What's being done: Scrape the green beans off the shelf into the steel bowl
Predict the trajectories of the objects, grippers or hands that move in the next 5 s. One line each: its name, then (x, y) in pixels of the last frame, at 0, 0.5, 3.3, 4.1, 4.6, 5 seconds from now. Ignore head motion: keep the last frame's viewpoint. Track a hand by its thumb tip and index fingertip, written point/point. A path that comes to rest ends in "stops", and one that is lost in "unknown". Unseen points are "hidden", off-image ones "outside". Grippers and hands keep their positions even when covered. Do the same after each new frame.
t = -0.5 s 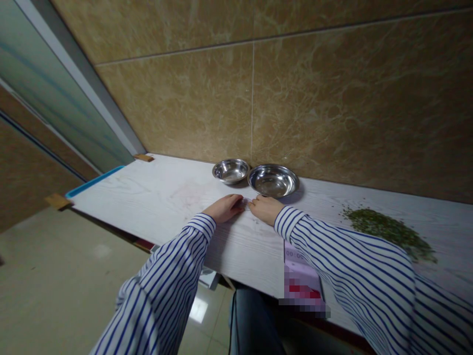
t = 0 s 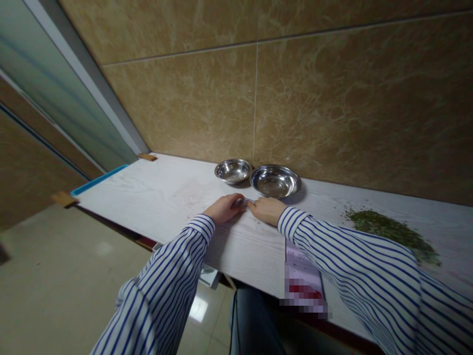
large steel bowl: (275, 181) (275, 181) hidden (363, 254) outside outside
clear plastic scraper: (248, 202) (249, 198) (398, 180) outside outside outside
left hand: (243, 207)/(245, 199) (239, 198)/(239, 193) unknown
right hand: (254, 208)/(249, 205) (260, 198)/(255, 199) (419, 193)/(414, 191) outside outside outside

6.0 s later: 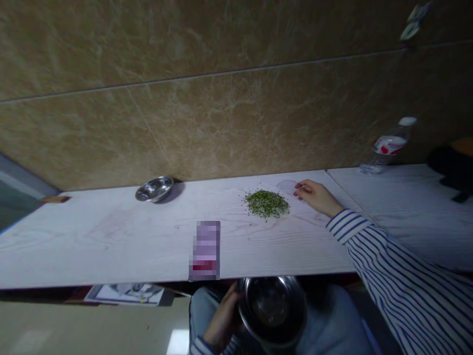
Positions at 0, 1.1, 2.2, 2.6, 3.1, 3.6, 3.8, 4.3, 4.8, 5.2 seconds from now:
large steel bowl: (271, 310) (265, 298) (271, 299) (269, 298) (271, 300) (276, 302) (275, 302) (271, 302) (274, 303) (276, 303)
clear plastic scraper: (288, 187) (281, 195) (267, 187) (263, 185) (263, 196) (267, 209) (267, 196) (249, 191) (261, 203) (266, 214)
pile of green beans: (267, 203) (267, 203) (267, 203) (267, 203) (266, 207) (267, 213) (268, 212) (265, 212) (267, 216) (266, 218)
left hand: (245, 294)/(248, 278) (239, 292)/(237, 278) (240, 291)/(241, 277) (238, 288)/(237, 277) (241, 292)/(238, 280) (248, 295)/(244, 280) (248, 295)/(245, 281) (243, 292)/(241, 280) (245, 294)/(241, 278) (248, 298)/(246, 281)
right hand: (296, 192)/(296, 190) (288, 198)/(284, 197) unknown

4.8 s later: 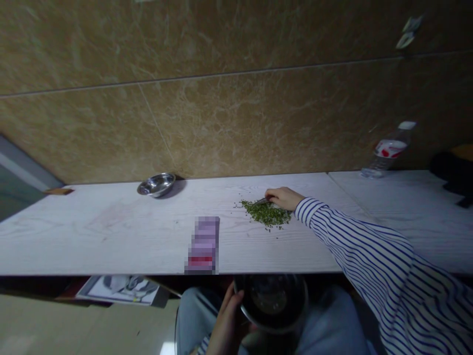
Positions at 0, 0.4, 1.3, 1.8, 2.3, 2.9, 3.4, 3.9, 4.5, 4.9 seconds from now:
large steel bowl: (271, 301) (274, 300) (275, 300) (276, 299) (278, 300) (277, 299) (286, 298) (292, 295) (298, 300) (295, 299)
clear plastic scraper: (261, 201) (266, 211) (283, 188) (278, 201) (275, 212) (300, 205) (310, 209) (309, 221) (318, 226) (313, 233)
left hand: (242, 290)/(239, 275) (245, 293)/(243, 278) (247, 291)/(242, 277) (250, 292)/(244, 277) (250, 298)/(246, 282) (251, 301)/(247, 283) (260, 286)/(253, 274) (267, 291)/(259, 276) (272, 300)/(266, 282) (269, 296)/(261, 277)
right hand: (270, 199)/(264, 201) (275, 209)/(268, 210) (286, 191)/(287, 187) (287, 203)/(281, 202) (286, 216)/(278, 212) (311, 208)/(305, 204) (321, 212)/(315, 209) (326, 228)/(317, 223) (331, 231)/(323, 225) (327, 239)/(319, 233)

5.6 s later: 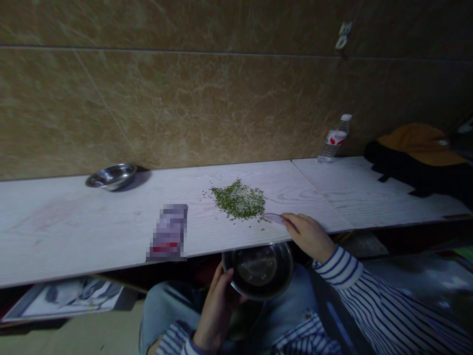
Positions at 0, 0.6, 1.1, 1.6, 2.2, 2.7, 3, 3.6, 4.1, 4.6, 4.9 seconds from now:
clear plastic scraper: (274, 218) (273, 218) (267, 214) (267, 218) (269, 218) (268, 222) (267, 223) (265, 228) (273, 231) (268, 235) (267, 236)
right hand: (286, 221)/(280, 216) (285, 222)/(278, 217) (278, 217)/(271, 213) (280, 219)/(272, 215) (283, 222)/(274, 217) (282, 223)/(274, 219) (281, 225)/(273, 220) (280, 231)/(272, 225) (286, 235)/(279, 230) (283, 239)/(275, 234) (283, 243)/(273, 237)

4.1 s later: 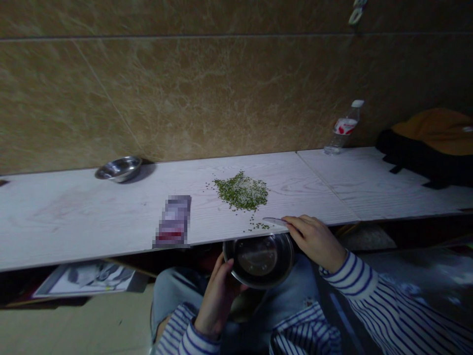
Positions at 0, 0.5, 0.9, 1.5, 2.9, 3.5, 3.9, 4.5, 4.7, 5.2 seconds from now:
large steel bowl: (259, 258) (260, 259) (260, 259) (260, 258) (258, 258) (255, 259) (251, 267) (247, 273) (245, 276) (249, 271)
clear plastic scraper: (275, 222) (270, 226) (269, 227) (269, 225) (270, 216) (258, 221) (252, 223) (256, 225) (253, 225) (264, 213)
left hand: (233, 259)/(231, 247) (235, 259)/(233, 246) (235, 259)/(233, 247) (234, 259)/(233, 246) (232, 258)/(230, 246) (229, 260)/(227, 248) (224, 267)/(224, 253) (218, 275)/(220, 259) (216, 280)/(217, 261) (219, 274)/(220, 257)
right hand: (288, 226)/(281, 221) (285, 229)/(277, 225) (285, 233)/(276, 228) (284, 230)/(275, 224) (283, 220)/(276, 214) (271, 224)/(262, 220) (267, 227)/(257, 223) (270, 228)/(262, 223) (267, 229)/(259, 226) (277, 215)/(269, 211)

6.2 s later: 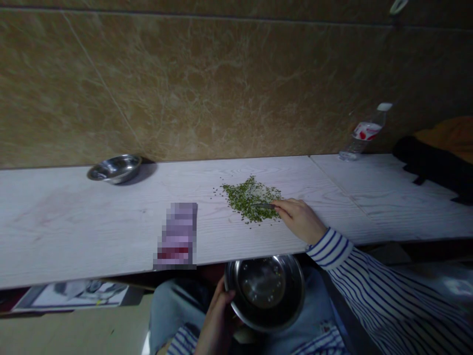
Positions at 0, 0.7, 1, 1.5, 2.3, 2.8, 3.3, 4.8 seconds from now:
large steel bowl: (265, 291) (267, 291) (268, 290) (273, 291) (278, 291) (278, 291) (276, 292) (274, 291)
clear plastic scraper: (266, 206) (274, 219) (278, 226) (293, 217) (297, 229) (294, 231) (289, 232) (279, 235)
pile of green beans: (253, 200) (255, 204) (256, 205) (258, 205) stops
left hand: (233, 287)/(232, 269) (234, 289)/(233, 269) (236, 289)/(235, 269) (241, 291)/(239, 270) (246, 292)/(242, 270) (249, 293)/(244, 270) (245, 293)/(243, 271) (244, 294)/(241, 272)
right hand: (277, 208)/(269, 204) (289, 223)/(279, 219) (295, 228)/(285, 223) (308, 222)/(298, 216) (315, 236)/(304, 229) (311, 237)/(299, 230) (305, 237)/(294, 231) (297, 240)/(286, 234)

